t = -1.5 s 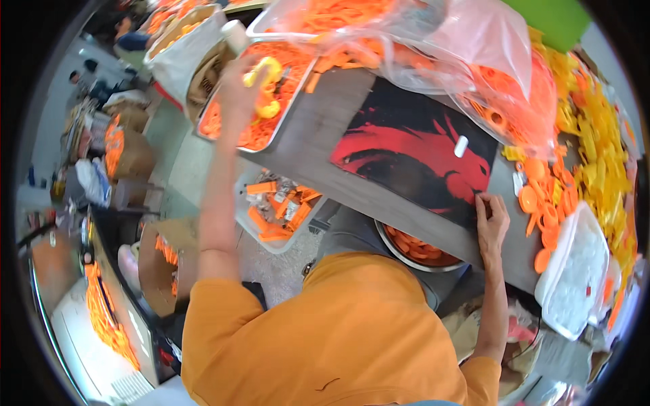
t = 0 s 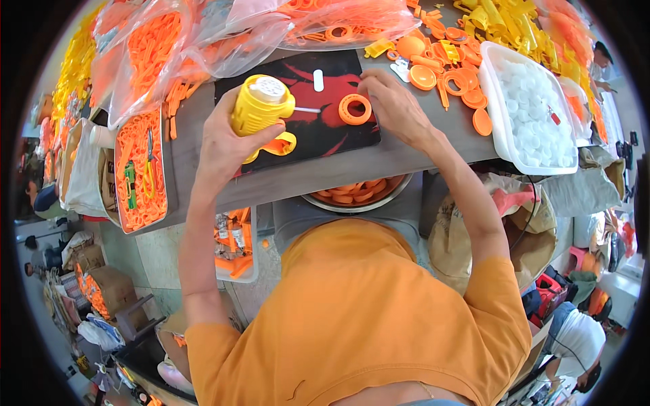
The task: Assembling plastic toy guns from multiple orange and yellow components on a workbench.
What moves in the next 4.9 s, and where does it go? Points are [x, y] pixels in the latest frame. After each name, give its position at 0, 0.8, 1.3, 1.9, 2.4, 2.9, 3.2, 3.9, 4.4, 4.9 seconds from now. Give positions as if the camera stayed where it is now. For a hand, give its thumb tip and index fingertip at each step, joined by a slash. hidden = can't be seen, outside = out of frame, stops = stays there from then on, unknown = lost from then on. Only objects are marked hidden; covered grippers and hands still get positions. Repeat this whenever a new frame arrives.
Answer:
yellow toy gun: [262, 112] [324, 102] [319, 97] [338, 128] [322, 126] [273, 147] [309, 89] [285, 93] [303, 118] [303, 112]
orange nozzle ring: [354, 109] [346, 81] [340, 78] [364, 128] [342, 121] [246, 103] [279, 61] [252, 72] hidden hidden
left hand: [282, 128]/[259, 91] [341, 120]/[326, 77] [336, 117]/[323, 75] [338, 148]/[353, 100] [327, 144]/[333, 89] [235, 123]/[279, 105] [273, 83]/[288, 67] [296, 100]/[258, 77] [310, 140]/[284, 100] [315, 136]/[291, 97]
right hand: [364, 104]/[362, 95] [353, 86]/[338, 64] [349, 89]/[336, 61] [342, 73]/[325, 82] [323, 72]/[317, 80] [419, 55]/[426, 51] [348, 99]/[355, 87] [303, 129]/[312, 80] [400, 52]/[405, 38] [419, 50]/[427, 33]

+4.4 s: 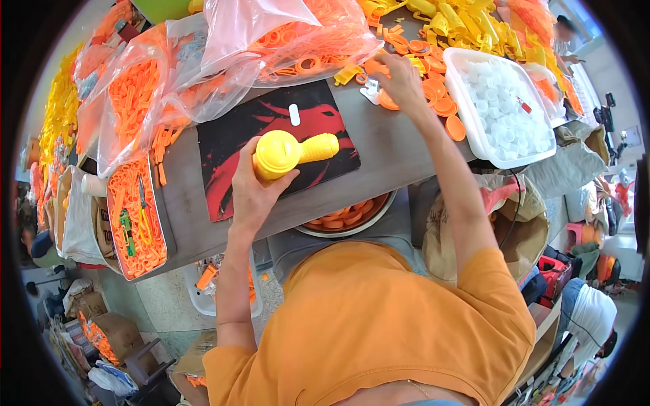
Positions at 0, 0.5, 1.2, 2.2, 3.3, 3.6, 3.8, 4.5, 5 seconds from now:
yellow toy gun: [285, 154] [287, 148] [308, 158] [283, 165] [265, 161] [283, 170] [282, 172] [259, 198] [239, 221]
orange nozzle ring: hidden hidden hidden hidden [276, 214] [284, 227] [266, 213] [219, 176] [205, 203]
orange dome cap: hidden [392, 58] [321, 138] [277, 154] [251, 144] [270, 151] [271, 157] [283, 221] [264, 245]
small orange handle cap: hidden hidden hidden hidden [319, 120] [338, 142] [331, 149] [313, 170] [291, 203]
left hand: [294, 173]/[265, 138] [299, 169]/[271, 135] [325, 166]/[305, 122] [299, 182]/[264, 143] [280, 170]/[234, 135] [296, 183]/[256, 140] [299, 187]/[255, 145] [237, 177]/[230, 171] [221, 208]/[210, 195]
right hand: [368, 75]/[371, 60] [386, 69]/[392, 51] [328, 144]/[321, 117] [396, 49]/[400, 47] [318, 113]/[309, 115] [294, 99]/[271, 120] [283, 110]/[275, 141] [284, 105]/[290, 102] [292, 41]/[297, 37]

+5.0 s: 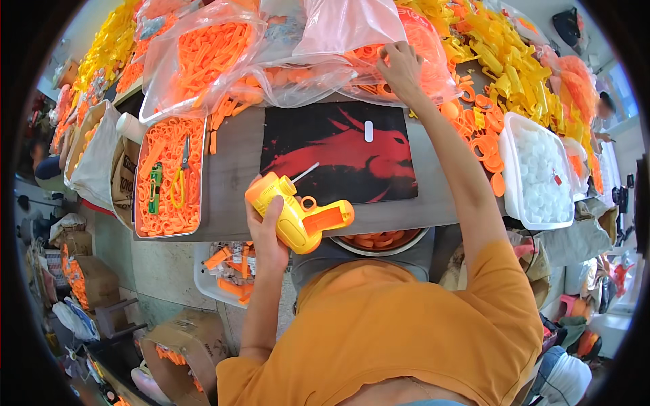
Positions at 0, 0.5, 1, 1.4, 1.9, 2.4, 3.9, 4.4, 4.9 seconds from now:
yellow toy gun: [290, 214] [341, 164] [351, 170] [364, 163] [360, 159] [372, 160] [377, 168] [370, 177] [352, 172]
orange nozzle ring: [260, 186] [333, 133] [343, 129] [350, 136] [348, 136] [382, 144] hidden hidden [382, 163]
orange dome cap: [310, 245] hidden hidden hidden hidden hidden [350, 171] [332, 172] [314, 173]
small orange handle cap: [348, 212] [380, 188] [396, 202] [404, 206] [392, 213] [355, 219] [364, 215] [363, 216] [332, 222]
orange oval trim frame: hidden [383, 147] [384, 157] [376, 157] [367, 161] hidden hidden hidden [339, 169]
left hand: [279, 196]/[266, 179] [356, 159]/[324, 117] [358, 157]/[341, 124] [377, 163]/[338, 112] [376, 158]/[339, 118] [390, 168]/[378, 115] [367, 178]/[360, 148] [364, 166]/[358, 152] [327, 171]/[325, 156]
right hand: [381, 60]/[386, 58] [383, 157]/[388, 134] [385, 164]/[391, 151] [377, 155]/[377, 156] [374, 156]/[361, 139] [405, 135]/[370, 135] [384, 144]/[380, 139] [370, 157]/[369, 154] [364, 119]/[369, 113]

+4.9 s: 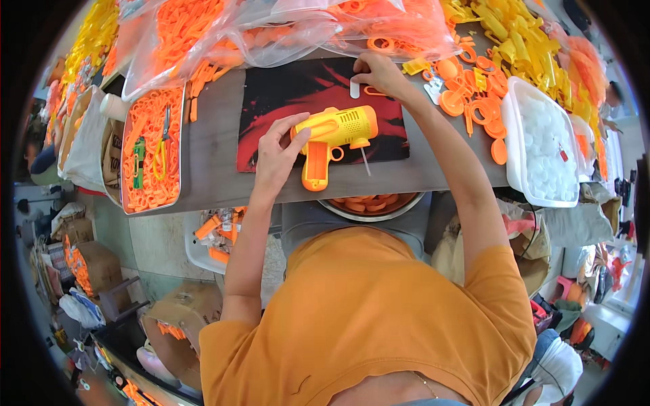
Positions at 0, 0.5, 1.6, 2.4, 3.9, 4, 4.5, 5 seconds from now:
yellow toy gun: [335, 131] [337, 124] [345, 122] [351, 124] [347, 124] [348, 127] [335, 119] [347, 120]
orange nozzle ring: [370, 122] [376, 115] [384, 112] hidden hidden hidden hidden hidden
orange dome cap: [296, 134] hidden hidden hidden hidden [315, 125] [359, 108] [364, 107]
small orange handle cap: [315, 186] [320, 178] [326, 175] [333, 174] [331, 175] [326, 180] [368, 157] [386, 150]
orange oval trim frame: [322, 128] [330, 118] [332, 116] hidden [341, 120] [348, 123] hidden hidden
orange oval trim frame: [376, 91] [376, 91] [376, 91] [376, 91] [376, 91] [376, 91] [378, 90] [350, 107]
oval logo sticker: [354, 88] [348, 74] [372, 110] [356, 115] [342, 119] [348, 122] hidden hidden
left hand: [309, 131]/[307, 115] [319, 102]/[307, 81] [326, 127]/[322, 112] [336, 124]/[334, 110] [326, 128]/[325, 106] [313, 128]/[305, 95] [327, 136]/[321, 95] [327, 96]/[332, 93]
right hand: [353, 77]/[358, 71] [362, 75]/[365, 67] [388, 106]/[391, 110] [371, 111]/[378, 112] [356, 126]/[356, 94] [358, 135]/[353, 97] [384, 88]/[391, 82] [356, 98]/[356, 96]

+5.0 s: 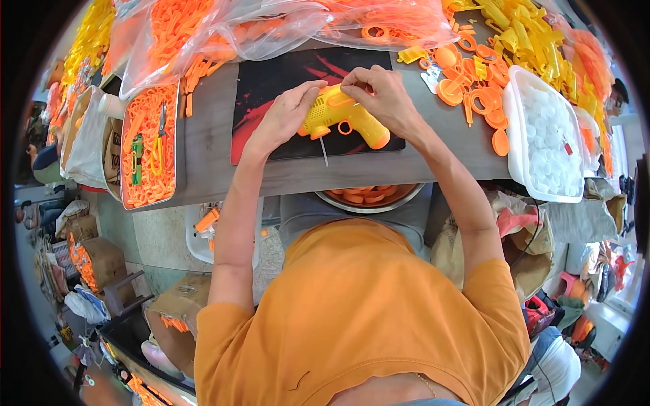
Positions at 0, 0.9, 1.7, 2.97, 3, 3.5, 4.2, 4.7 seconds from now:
yellow toy gun: [340, 112] [345, 107] [346, 104] [349, 105] [350, 105] [351, 108] stops
orange dome cap: [357, 98] [367, 95] [369, 95] [369, 95] [370, 95] [371, 96] [372, 98] [432, 128]
oval logo sticker: hidden hidden [383, 68] [386, 85] [385, 86] [351, 96] [350, 100] [347, 100]
left hand: [319, 88]/[324, 85] [336, 101]/[325, 90] [340, 101]/[327, 89] [334, 109]/[330, 95] [334, 109]/[330, 95] [334, 107]/[333, 95] [337, 108]/[333, 97] [339, 110]/[335, 98]
right hand: [347, 89]/[349, 87] [433, 90]/[433, 86] [380, 61]/[381, 62] [400, 83]/[400, 85] [399, 84]/[399, 87] [366, 90]/[372, 94] [364, 92]/[357, 81] [351, 95]/[350, 86]

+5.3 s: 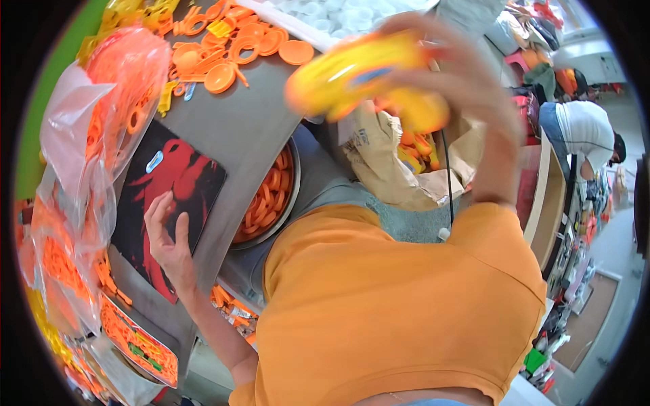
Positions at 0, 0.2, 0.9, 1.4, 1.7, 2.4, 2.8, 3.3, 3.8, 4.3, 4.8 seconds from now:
yellow toy gun: [368, 77] [505, 81] hidden hidden hidden hidden hidden hidden hidden hidden hidden
small orange handle cap: [460, 139] [516, 137] hidden hidden hidden hidden hidden hidden hidden hidden hidden
left hand: [182, 217]/[169, 198] [179, 220]/[171, 204] [195, 237]/[185, 223] [149, 317]/[141, 312] [137, 275]/[132, 267] [168, 209]/[160, 201] [172, 214]/[163, 205] [169, 215]/[161, 206] [171, 215]/[161, 206] [172, 227]/[163, 216] [167, 221]/[159, 210]
right hand: [377, 84]/[366, 48] [503, 74]/[517, 62] [234, 78]/[227, 70] [216, 100]/[205, 91] [216, 104]/[208, 95] [185, 40]/[175, 27] outside outside outside outside outside

